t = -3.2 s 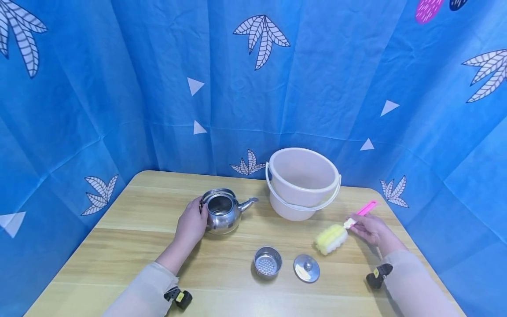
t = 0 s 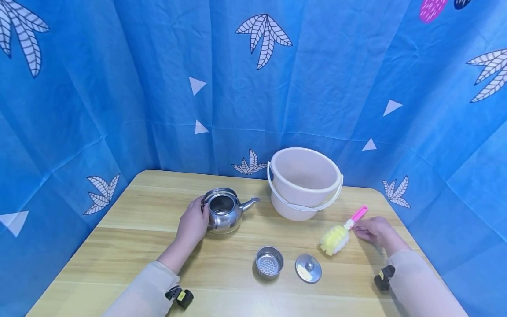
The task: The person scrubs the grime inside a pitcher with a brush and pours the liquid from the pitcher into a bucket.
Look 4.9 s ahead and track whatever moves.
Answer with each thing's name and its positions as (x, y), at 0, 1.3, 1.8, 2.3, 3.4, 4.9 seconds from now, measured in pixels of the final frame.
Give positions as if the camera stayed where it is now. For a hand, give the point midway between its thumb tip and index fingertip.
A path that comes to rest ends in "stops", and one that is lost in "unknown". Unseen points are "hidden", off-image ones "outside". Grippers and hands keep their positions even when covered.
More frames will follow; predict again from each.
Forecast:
right hand: (353, 226) (364, 218) (356, 216) (349, 214) (328, 213) (289, 210)

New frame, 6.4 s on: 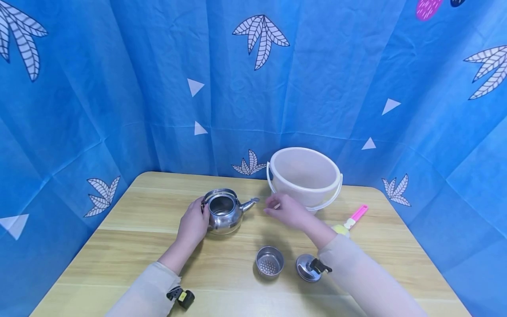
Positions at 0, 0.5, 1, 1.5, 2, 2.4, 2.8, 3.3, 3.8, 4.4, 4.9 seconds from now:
right hand: (262, 208) (257, 205) (253, 205) (250, 208) (246, 208) stops

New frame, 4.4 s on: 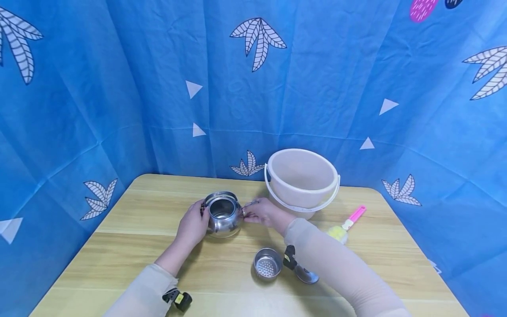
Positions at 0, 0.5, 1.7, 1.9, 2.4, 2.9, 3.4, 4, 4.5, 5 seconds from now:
stainless steel teapot: (224, 217) (225, 216) (227, 205) (228, 202) (233, 191) (243, 177) (256, 167) (272, 156) (281, 153) (287, 154)
left hand: (201, 204) (204, 203) (205, 190) (206, 186) (212, 174) (223, 159) (234, 150) (252, 140) (262, 138) (268, 142)
right hand: (239, 211) (241, 211) (245, 203) (248, 201) (253, 190) (265, 177) (277, 167) (293, 156) (302, 153) (308, 153)

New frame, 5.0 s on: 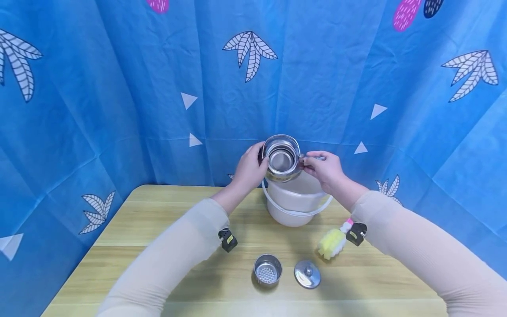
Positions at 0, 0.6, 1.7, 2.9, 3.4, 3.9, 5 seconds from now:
stainless steel teapot: (282, 159) (286, 161) (289, 162) (291, 163) (292, 162) stops
left hand: (263, 148) (267, 151) (270, 155) (273, 159) (274, 161) stops
right hand: (303, 158) (306, 159) (308, 162) (309, 163) (311, 164) (312, 165) (314, 167)

